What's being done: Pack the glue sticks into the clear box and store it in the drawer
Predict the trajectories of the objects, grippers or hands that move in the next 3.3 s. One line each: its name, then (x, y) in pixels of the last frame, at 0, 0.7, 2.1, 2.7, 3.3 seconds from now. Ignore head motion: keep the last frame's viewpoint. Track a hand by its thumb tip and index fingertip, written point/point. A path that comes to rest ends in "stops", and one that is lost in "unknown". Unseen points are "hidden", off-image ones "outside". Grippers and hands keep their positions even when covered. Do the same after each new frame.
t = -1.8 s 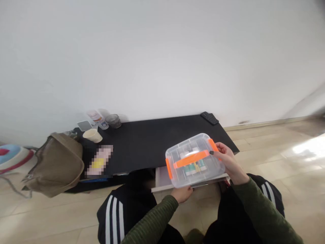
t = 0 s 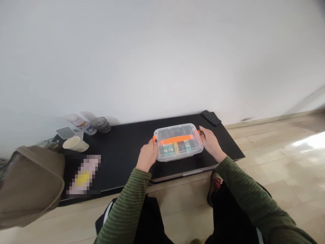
left hand: (155, 143)/(156, 144) (152, 142)/(154, 147) (152, 143)/(152, 150) (149, 145)/(151, 141) unknown
right hand: (201, 134)/(198, 129) (190, 155)/(184, 145) (185, 154)/(183, 149) (184, 155)/(183, 151) (185, 156)/(190, 132)

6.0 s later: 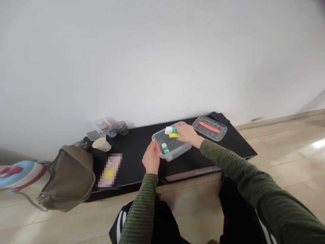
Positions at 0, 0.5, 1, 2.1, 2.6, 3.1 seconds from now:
green and white glue stick: (172, 130) (192, 143) (204, 149) (218, 146) (222, 150) (212, 140)
green and white glue stick: hidden hidden hidden hidden (222, 146) (212, 138)
yellow glue stick: (174, 136) (192, 151) (200, 157) (214, 155) (222, 154) (210, 143)
yellow glue stick cap: hidden hidden hidden (209, 149) (197, 143) (204, 145)
left hand: (156, 149)/(157, 141) (185, 150)/(183, 139) (203, 156)/(201, 145) (211, 146)/(212, 146) (201, 141)/(204, 143) (204, 149)/(203, 140)
right hand: (179, 139)/(176, 130) (192, 154)/(190, 144) (200, 162)/(198, 150) (217, 161)/(216, 152) (223, 160)/(222, 153) (209, 148)/(212, 142)

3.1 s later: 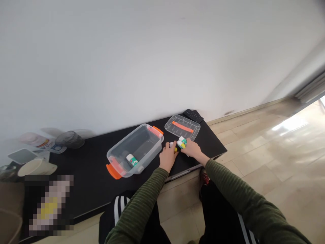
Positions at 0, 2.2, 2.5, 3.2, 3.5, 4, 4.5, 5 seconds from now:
clear box with orange latches: (136, 150) (130, 164) (121, 163) (123, 163) (119, 155) stops
green and white glue stick: (182, 144) hidden (174, 152) stops
green and white glue stick: (184, 141) (177, 142) stops
green and white glue stick: (133, 161) hidden (149, 138) (182, 136) (178, 142) (177, 139) (180, 135) (187, 131)
white glue stick cap: hidden (134, 129) (134, 129) (134, 129) hidden hidden hidden (166, 129)
white glue stick cap: hidden hidden hidden (165, 166) (163, 156) (162, 146) stops
white glue stick cap: (171, 144) hidden hidden (165, 143) stops
yellow glue stick cap: (176, 149) (158, 138) stops
left hand: (177, 153)/(175, 143) (154, 175)/(157, 171) (145, 168)/(147, 162) (154, 164)/(157, 165) (161, 157)/(162, 153) (160, 149)/(160, 143) unknown

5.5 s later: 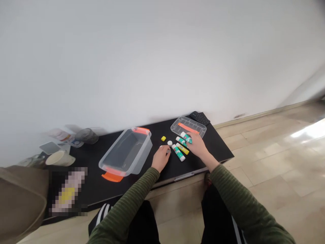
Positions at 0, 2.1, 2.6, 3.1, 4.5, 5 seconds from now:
green and white glue stick: (178, 152) (178, 152) (178, 152) (178, 152) (175, 153) (172, 155)
green and white glue stick: (187, 138) (180, 142) stops
white glue stick cap: (168, 150) (166, 152) (166, 152) (166, 152) (166, 151) (160, 151)
right hand: (188, 142)/(185, 135) (181, 149)/(178, 144) (182, 149)/(179, 144) (176, 154)/(177, 156) (176, 157)/(179, 154) (174, 159)/(177, 158)

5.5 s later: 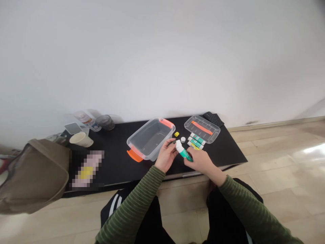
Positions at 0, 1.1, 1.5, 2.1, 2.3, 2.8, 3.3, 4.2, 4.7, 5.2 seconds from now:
green and white glue stick: (184, 153) (187, 155) (190, 149) (182, 148) (183, 149) (183, 149) (183, 149) (183, 149) (179, 149) (176, 150)
green and white glue stick: (195, 143) (195, 143) (195, 143) (195, 143) (195, 143) (193, 141) (194, 138) (186, 148) (182, 150) (181, 145)
white glue stick cap: (178, 144) (179, 149) (185, 146) (178, 145) (178, 143) (178, 143) (178, 143) hidden hidden (173, 146)
white glue stick cap: (175, 143) (175, 143) (176, 143) (177, 147) (178, 148) (179, 152) (181, 148) (179, 143) stops
left hand: (176, 143)/(175, 140) (179, 149)/(179, 147) (176, 147)/(179, 139) (174, 154)/(175, 151) (175, 153)/(175, 150) (178, 154)/(178, 151) (180, 147)/(179, 147) (178, 143)/(179, 140) (178, 145)/(180, 142) (177, 153)/(173, 142)
right hand: (185, 159)/(188, 156) (185, 155)/(186, 160) (189, 152)/(193, 152) (182, 153)/(184, 150) (184, 147)/(187, 145) (196, 144)/(197, 144) (197, 142)/(199, 140) (190, 152)/(187, 147) (185, 155)/(183, 152) (179, 155)/(180, 152)

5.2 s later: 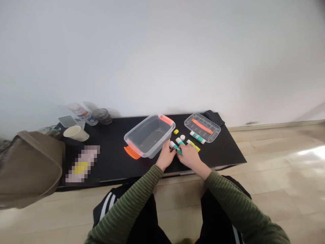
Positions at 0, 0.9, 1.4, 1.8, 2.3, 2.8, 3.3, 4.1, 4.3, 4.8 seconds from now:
green and white glue stick: (181, 144) (186, 148) stops
green and white glue stick: (198, 138) (197, 136) (196, 138) (197, 134) (191, 138) (190, 143) (185, 146) (190, 143) stops
left hand: (176, 151)/(172, 140) (181, 142)/(183, 136) (184, 138)/(186, 134) (183, 131)/(183, 128) (180, 130)/(181, 130) (179, 135)/(180, 134) (178, 137)/(179, 134) (179, 136)/(181, 129) (179, 136)/(181, 129) (178, 133)/(182, 131)
right hand: (178, 153)/(180, 150) (199, 140)/(198, 136) (199, 143)/(199, 139) (199, 140)/(198, 137) (194, 144)/(192, 139) (193, 148)/(190, 142) (187, 152)/(185, 148) (193, 147)/(192, 146) (193, 148)/(193, 147) (193, 148)/(194, 145)

